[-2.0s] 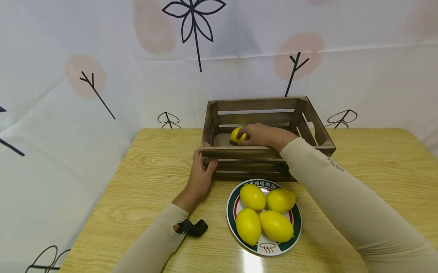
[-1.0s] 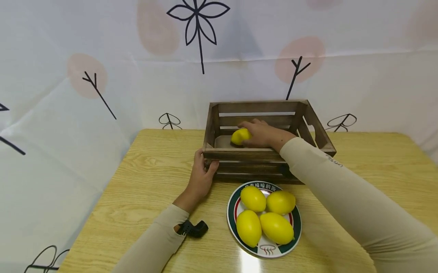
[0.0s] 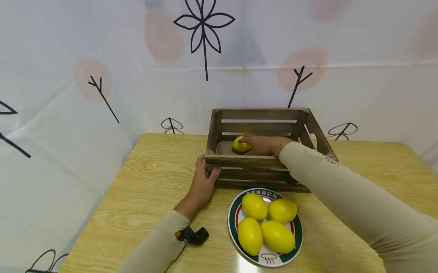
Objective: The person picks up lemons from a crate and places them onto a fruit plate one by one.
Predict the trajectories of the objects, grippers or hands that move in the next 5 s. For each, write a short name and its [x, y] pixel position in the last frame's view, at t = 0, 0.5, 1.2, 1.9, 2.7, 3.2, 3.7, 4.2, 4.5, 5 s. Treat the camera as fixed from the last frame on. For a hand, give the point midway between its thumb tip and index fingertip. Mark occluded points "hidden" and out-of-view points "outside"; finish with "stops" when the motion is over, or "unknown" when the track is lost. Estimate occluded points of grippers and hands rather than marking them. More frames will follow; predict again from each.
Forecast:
yellow lemon: [242, 144] [244, 145] [247, 146] [249, 149] [251, 153] [246, 149] [242, 145] stops
right hand: [249, 149] [251, 147] [252, 147] [252, 150] [252, 161] [250, 154] [244, 148] stops

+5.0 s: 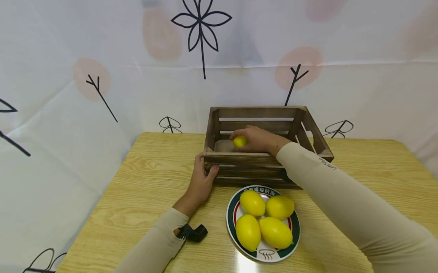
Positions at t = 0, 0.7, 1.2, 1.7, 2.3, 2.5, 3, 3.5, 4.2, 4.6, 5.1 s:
yellow lemon: [240, 142] [240, 119] [240, 117] [242, 137] [247, 165] [247, 171] [249, 178] [247, 185] stops
right hand: [240, 145] [237, 123] [237, 122] [240, 142] [247, 169] [249, 175] [248, 182] [245, 188] stops

